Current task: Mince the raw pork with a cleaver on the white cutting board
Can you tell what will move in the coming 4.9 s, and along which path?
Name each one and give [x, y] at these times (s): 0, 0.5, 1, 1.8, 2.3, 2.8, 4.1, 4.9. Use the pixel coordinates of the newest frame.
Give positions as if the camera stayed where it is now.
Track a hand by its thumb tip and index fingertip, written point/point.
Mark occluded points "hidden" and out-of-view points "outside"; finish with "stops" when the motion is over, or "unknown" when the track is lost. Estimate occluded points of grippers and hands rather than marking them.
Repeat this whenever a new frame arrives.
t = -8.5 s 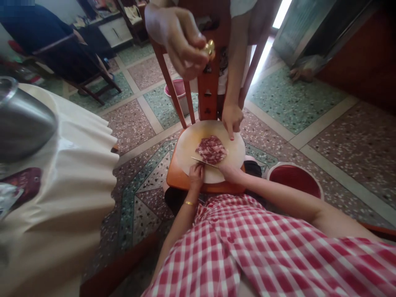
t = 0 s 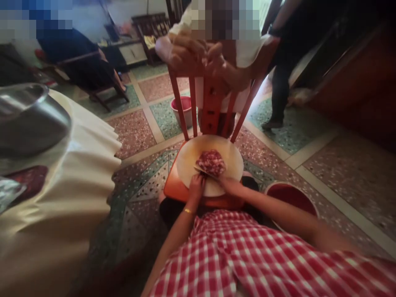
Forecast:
metal cleaver: [206, 172] [203, 175] [204, 175] [189, 170] [202, 175] [196, 173] [197, 174] [199, 175]
right hand: [221, 184]/[218, 180] [219, 185]/[215, 182] [217, 181]/[213, 178] [206, 179]/[203, 177] [219, 185]/[216, 183] [213, 181]/[209, 177] [212, 183]/[208, 181] [217, 187]/[211, 183]

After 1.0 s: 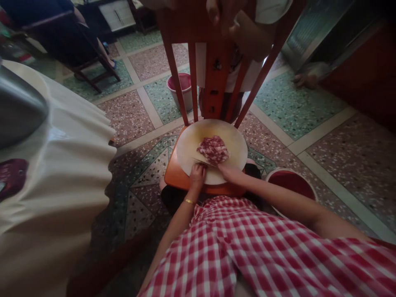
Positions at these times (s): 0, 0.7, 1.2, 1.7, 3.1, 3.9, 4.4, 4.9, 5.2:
metal cleaver: [206, 163] [190, 158] [203, 163] [197, 161] [198, 162] [200, 163] [198, 163] [197, 162] [189, 162]
right hand: [220, 169]/[216, 166] [208, 167]/[205, 165] [222, 174]/[218, 171] [216, 169]/[211, 165] [215, 171]/[210, 169] [220, 175]/[214, 171] unknown

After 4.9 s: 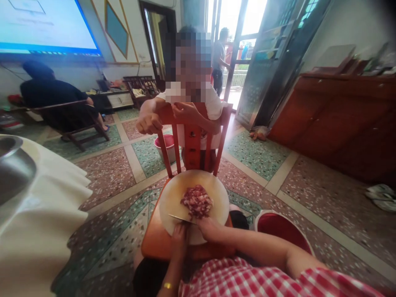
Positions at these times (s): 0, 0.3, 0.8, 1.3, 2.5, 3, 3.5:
metal cleaver: [182, 219] [173, 221] [187, 223] [188, 222] [186, 224] [177, 226] [183, 225]
right hand: [202, 232]/[197, 228] [194, 228]/[190, 227] [205, 232]/[200, 226] [205, 228]/[201, 225] [207, 230]/[203, 228] [196, 229]/[192, 227] [202, 234]/[200, 233]

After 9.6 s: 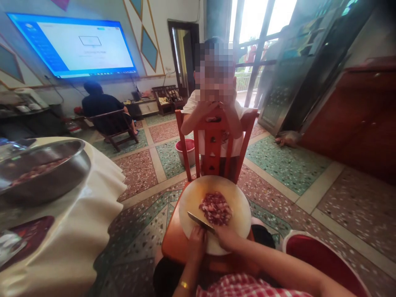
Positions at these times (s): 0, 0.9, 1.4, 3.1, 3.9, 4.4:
metal cleaver: [200, 222] [207, 228] [196, 221] hidden [213, 202] [216, 196]
left hand: [204, 233]/[207, 232] [205, 235]/[205, 234] [205, 235]/[205, 235] [201, 204]/[204, 199] [199, 221]/[202, 216] [200, 224]/[203, 218]
right hand: [218, 236]/[212, 230] [224, 241]/[222, 238] [214, 234]/[211, 231] unknown

